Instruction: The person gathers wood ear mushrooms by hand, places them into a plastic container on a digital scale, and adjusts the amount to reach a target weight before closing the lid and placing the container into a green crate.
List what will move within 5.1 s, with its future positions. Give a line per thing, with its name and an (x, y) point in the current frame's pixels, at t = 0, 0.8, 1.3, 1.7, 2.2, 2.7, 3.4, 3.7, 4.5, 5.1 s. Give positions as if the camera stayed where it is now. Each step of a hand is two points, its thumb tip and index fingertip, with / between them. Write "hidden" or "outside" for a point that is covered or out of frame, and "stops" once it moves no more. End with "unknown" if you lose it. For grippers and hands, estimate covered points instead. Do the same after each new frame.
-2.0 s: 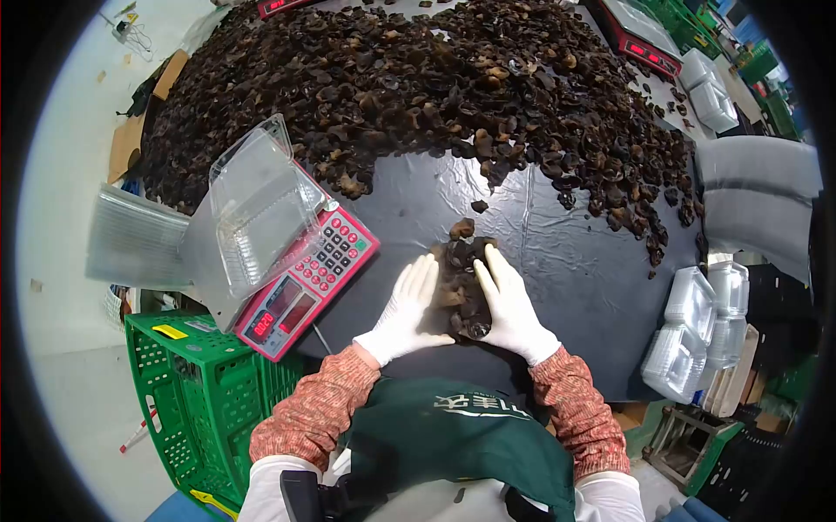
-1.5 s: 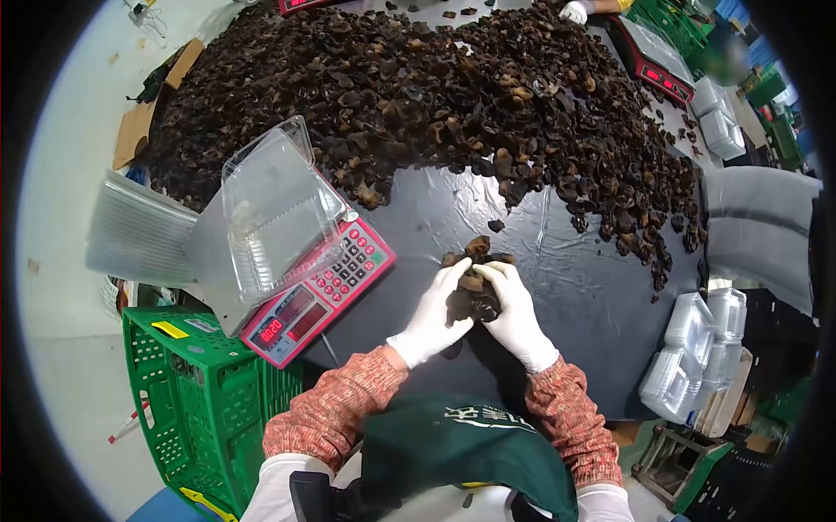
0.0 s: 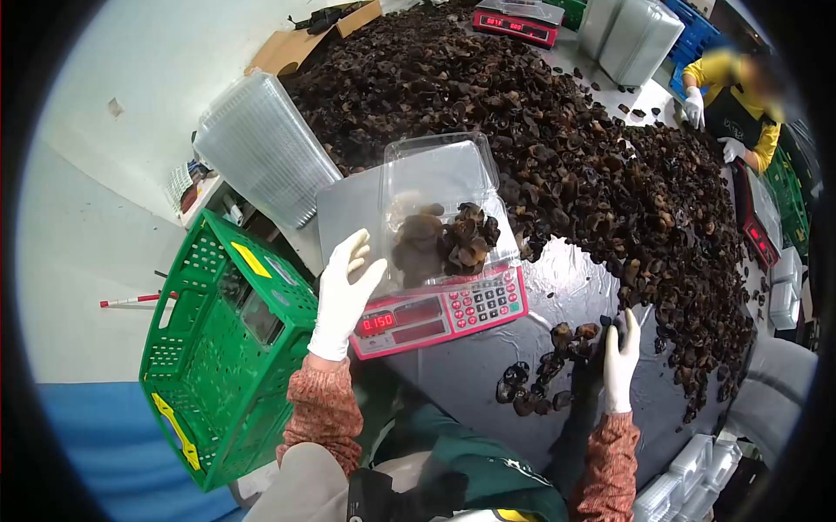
small handful of wood ear mushrooms: (559, 359) (541, 339) (443, 227) (448, 227) hidden hidden hidden hidden hidden hidden
brown wood ear mushroom piece: hidden hidden hidden (548, 331) (548, 331) (548, 331) (548, 331) (548, 331) (548, 316) (392, 227)
left hand: (378, 263)/(363, 232) (376, 258)/(364, 230) (367, 259)/(355, 229) (360, 258)/(349, 228) (359, 233)/(352, 206) (426, 180)/(431, 154) (409, 246)/(422, 205) (474, 349)/(493, 328) (535, 332)/(536, 307) (382, 230)/(383, 219)
right hand: (612, 331)/(627, 309) (543, 360)/(537, 349) (447, 254)/(436, 237) (549, 291)/(552, 256) (581, 364)/(587, 338) (569, 370)/(578, 345) (575, 339)/(576, 332) (599, 378)/(595, 373) (599, 406)/(607, 387) (597, 405)/(605, 385)

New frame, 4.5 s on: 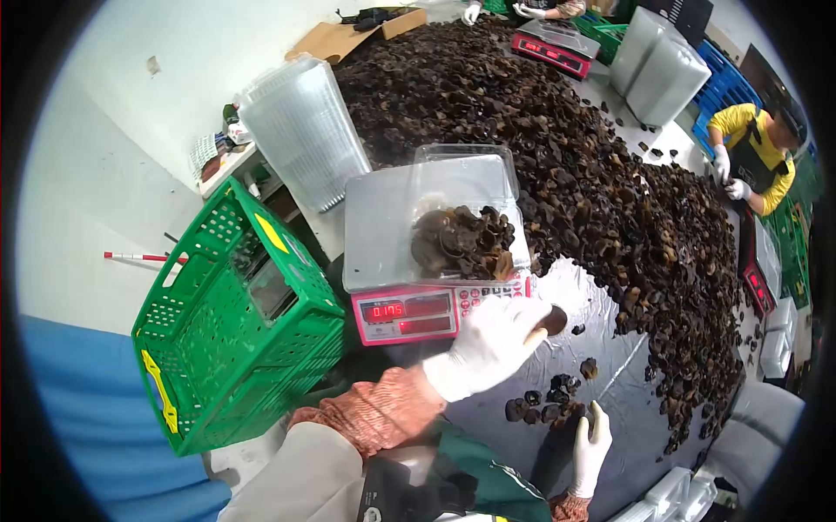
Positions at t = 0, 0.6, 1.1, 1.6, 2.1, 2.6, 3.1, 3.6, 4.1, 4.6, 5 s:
brown wood ear mushroom piece: (553, 320) (423, 218) (418, 225) (434, 218) (434, 223) (427, 224) (421, 231) (506, 351) (558, 496) hidden hidden
left hand: (539, 334)/(543, 309) (413, 219)/(416, 209) (417, 237)/(416, 215) (426, 215)/(427, 206) (432, 241)/(428, 235) (405, 239)/(403, 235) (404, 254)/(418, 242) (477, 349)/(486, 340) (408, 255)/(413, 233) (432, 256)/(437, 228) (418, 252)/(418, 215)
right hand: (586, 421)/(596, 404) (584, 421)/(594, 402) (583, 409)/(592, 392) (581, 414)/(590, 397) (581, 414)/(591, 396) (582, 412)/(592, 395) (581, 413)/(591, 395) (562, 416)/(587, 380) (553, 495)/(555, 480) outside (517, 421)/(547, 391)

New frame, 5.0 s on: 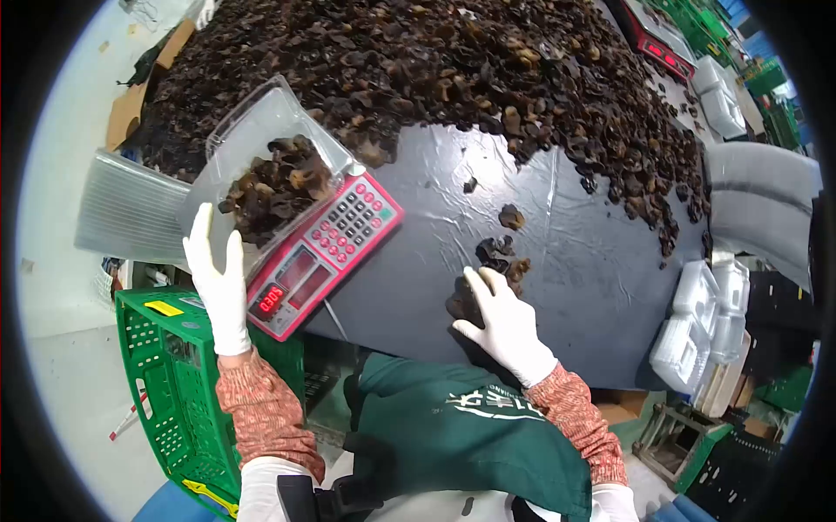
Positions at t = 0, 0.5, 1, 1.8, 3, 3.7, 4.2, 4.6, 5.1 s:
clear plastic clamshell container: (274, 167) (274, 167) (274, 167) (274, 167) (274, 167) (274, 167) (272, 190) (274, 194) (244, 208)
large handful of wood ear mushrooms: (277, 188) (277, 188) (277, 188) (277, 188) (277, 188) (277, 188) (263, 188) (266, 193) (231, 217)
few wood ear mushroom pieces: (464, 300) (443, 277) (244, 193) hidden hidden hidden hidden hidden hidden
left hand: (234, 235)/(213, 205) (216, 277)/(192, 252) (221, 289)/(194, 265) (233, 271)/(253, 275) (235, 284)/(264, 287) (222, 287)/(242, 288) (219, 268)/(260, 271) (244, 262)/(260, 271) (215, 309)/(221, 264)
right hand: (462, 321)/(471, 271) (441, 284)/(431, 271) (301, 163)/(275, 118) (328, 68)/(321, 75) (434, 229)/(435, 218) (337, 57)/(336, 63) (313, 151)/(307, 129) (329, 175)/(336, 172) (302, 185)/(303, 178)

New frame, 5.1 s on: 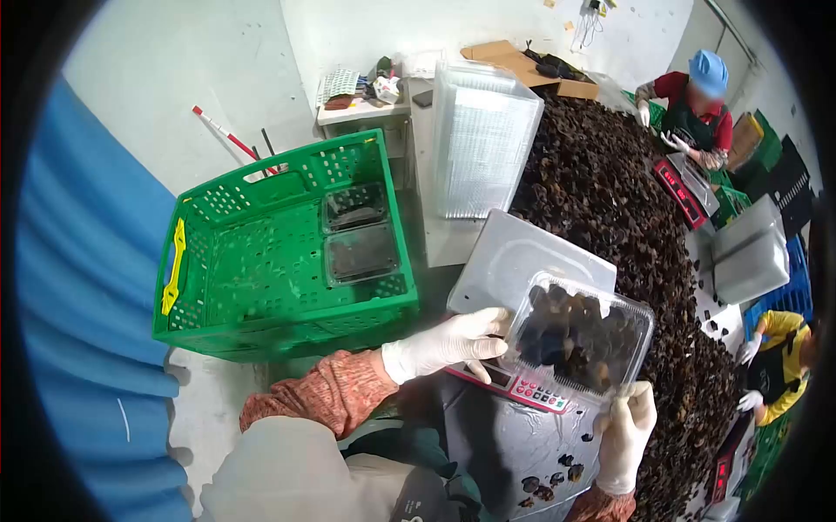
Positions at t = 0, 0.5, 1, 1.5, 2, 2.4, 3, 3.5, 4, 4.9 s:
clear plastic clamshell container: (579, 339) (540, 355) (332, 227) (366, 289) (370, 283) (370, 283) hidden hidden hidden hidden
clear plastic clamshell container: hidden hidden hidden hidden hidden hidden hidden (495, 54) (602, 337) (596, 324)
clear plastic clamshell container: hidden hidden hidden hidden hidden hidden hidden (485, 51) (587, 318) (581, 308)
large handful of wood ear mushrooms: (577, 338) (536, 360) (335, 225) (365, 291) (367, 284) (367, 284) hidden hidden hidden hidden
left hand: (505, 348)/(516, 317) (482, 396)/(481, 322) (297, 230)/(314, 225) (344, 302)/(347, 313) (354, 306)/(360, 250) (365, 282)/(376, 255) (454, 92)/(461, 83) (469, 58)/(471, 53) (536, 356)/(534, 346) (547, 358)/(530, 334)
right hand: (618, 393)/(622, 393) (564, 401)/(573, 402) (533, 392)/(542, 363) (587, 446)/(577, 433) (582, 460)/(573, 449) (577, 468)/(569, 457) (556, 500)/(555, 487) (559, 507)/(554, 495) outside outside/(553, 518)

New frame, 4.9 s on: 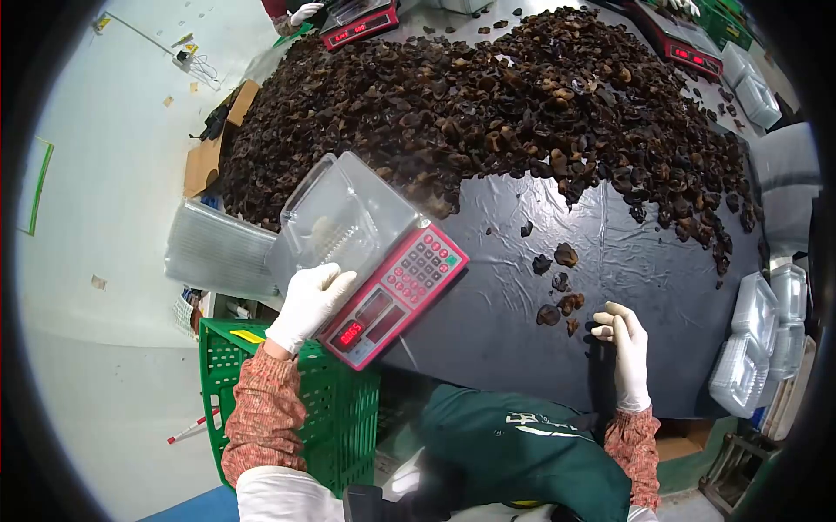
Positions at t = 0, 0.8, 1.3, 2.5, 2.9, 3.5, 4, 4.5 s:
clear plastic clamshell container: (327, 228) (323, 208) (324, 241) (333, 224) stops
clear plastic clamshell container: (327, 228) (312, 207) (330, 239) (763, 344) stops
small bunch of wood ear mushrooms: (559, 287) (559, 287) (559, 287) (559, 287) (558, 284) (556, 270) (542, 262) (318, 256)
left hand: (358, 281)/(328, 291) (357, 296)/(329, 295) (343, 293)/(249, 275) (364, 296)/(362, 265) (551, 332)/(548, 301) (517, 274)/(534, 287) (538, 251)/(537, 242) (327, 242)/(325, 234)
right hand: (617, 316)/(607, 305) (396, 312)/(382, 281) (360, 294)/(358, 293) (646, 358)/(667, 326) (564, 320)/(571, 293) (565, 283)/(574, 258) (567, 269)/(569, 251) (601, 301)/(614, 263)

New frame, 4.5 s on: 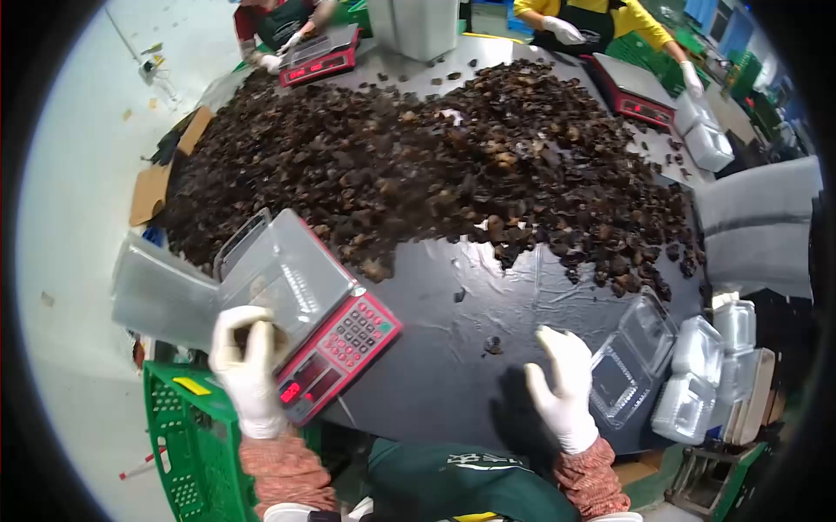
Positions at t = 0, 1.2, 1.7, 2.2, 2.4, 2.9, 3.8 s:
small bunch of wood ear mushrooms: (255, 337) (264, 306) (264, 306) (264, 306) (264, 306) (264, 306) hidden
left hand: (263, 322)/(261, 315) (479, 366)/(479, 328) (420, 344)/(413, 316) (429, 349)/(418, 322) (423, 347)/(414, 318) (422, 350)/(415, 322) (435, 350)/(429, 323)
right hand: (529, 370)/(542, 337) (658, 383)/(676, 362) (426, 378)/(420, 339) (529, 396)/(548, 368) (584, 451)/(609, 436) (538, 410)/(562, 380) (622, 229)/(623, 222)

